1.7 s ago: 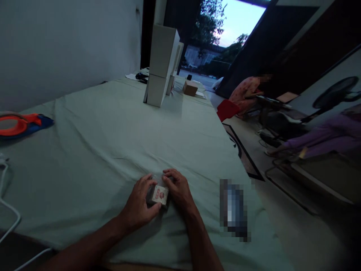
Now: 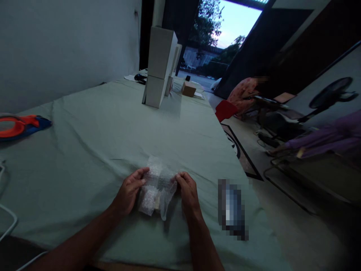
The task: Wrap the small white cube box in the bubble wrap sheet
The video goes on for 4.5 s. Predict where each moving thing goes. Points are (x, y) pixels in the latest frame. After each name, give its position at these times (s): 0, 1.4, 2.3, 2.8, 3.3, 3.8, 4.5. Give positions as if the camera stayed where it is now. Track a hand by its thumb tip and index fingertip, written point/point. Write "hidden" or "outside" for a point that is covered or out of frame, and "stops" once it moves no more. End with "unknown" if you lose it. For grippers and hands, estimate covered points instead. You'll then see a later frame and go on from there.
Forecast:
clear bubble wrap sheet: (157, 188) (158, 186) (154, 180) (157, 181) (158, 182) (152, 189) (152, 192)
left hand: (146, 178)/(150, 169) (148, 185)/(151, 178) (138, 169)/(134, 171) (140, 192)/(156, 171) (138, 198)/(151, 192) (128, 248)/(135, 255) (151, 227)/(160, 214)
right hand: (176, 174)/(175, 180) (168, 177)/(164, 175) (173, 177)/(170, 180) (174, 179)/(171, 178) (175, 179)/(171, 177) (175, 179)/(171, 178) (174, 182)/(171, 174)

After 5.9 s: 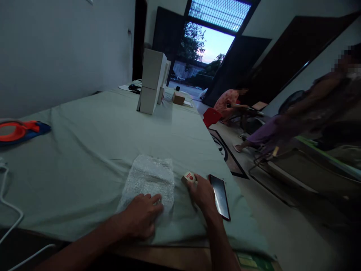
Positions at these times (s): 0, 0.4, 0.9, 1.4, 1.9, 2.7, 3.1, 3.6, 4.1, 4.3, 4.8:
small white cube box with red logo: (189, 179) (190, 180) (190, 180) (190, 180) (190, 180) (178, 176) (157, 182) (151, 185) stops
left hand: (150, 224)/(161, 213) (153, 226)/(162, 211) (148, 205)/(157, 195) (146, 201)/(151, 182) (151, 217)/(161, 203) (154, 220)/(163, 207) (142, 211)/(149, 205) (135, 209)/(143, 200) (135, 207)/(143, 198) (135, 207)/(143, 198) (127, 218)/(143, 198)
right hand: (190, 180)/(193, 175) (164, 187)/(157, 183) (165, 222)/(160, 202) (159, 210)/(157, 196) (166, 213)/(163, 199) (178, 182)/(180, 169) (158, 188)/(161, 172) (153, 193)/(155, 175) (154, 192)/(156, 178) stops

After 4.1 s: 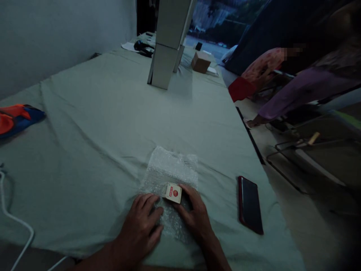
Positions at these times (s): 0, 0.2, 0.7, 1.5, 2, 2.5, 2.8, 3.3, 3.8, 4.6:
small white cube box with red logo: (173, 193) (173, 193) (173, 193) (172, 193) (174, 197) (177, 197) (178, 199) (177, 202) (176, 203) (175, 200)
clear bubble wrap sheet: (170, 188) (170, 188) (170, 188) (170, 187) (172, 178) (175, 177) (174, 176) (173, 178) (173, 179) (170, 180)
left hand: (156, 221)/(164, 211) (156, 221)/(165, 211) (148, 234)/(165, 215) (157, 215)/(164, 216) (168, 203)/(168, 193) (170, 195)/(171, 197) (175, 196)/(174, 198) (176, 197)/(173, 202) (175, 195)/(173, 200) (171, 193)/(171, 194)
right hand: (176, 202)/(179, 186) (176, 202)/(179, 185) (177, 203)/(181, 183) (178, 203)/(179, 184) (185, 206)/(185, 192) (187, 200)/(188, 202) (188, 200)/(189, 202) (186, 198)/(190, 203) (187, 199)/(190, 203) (186, 192)/(188, 197)

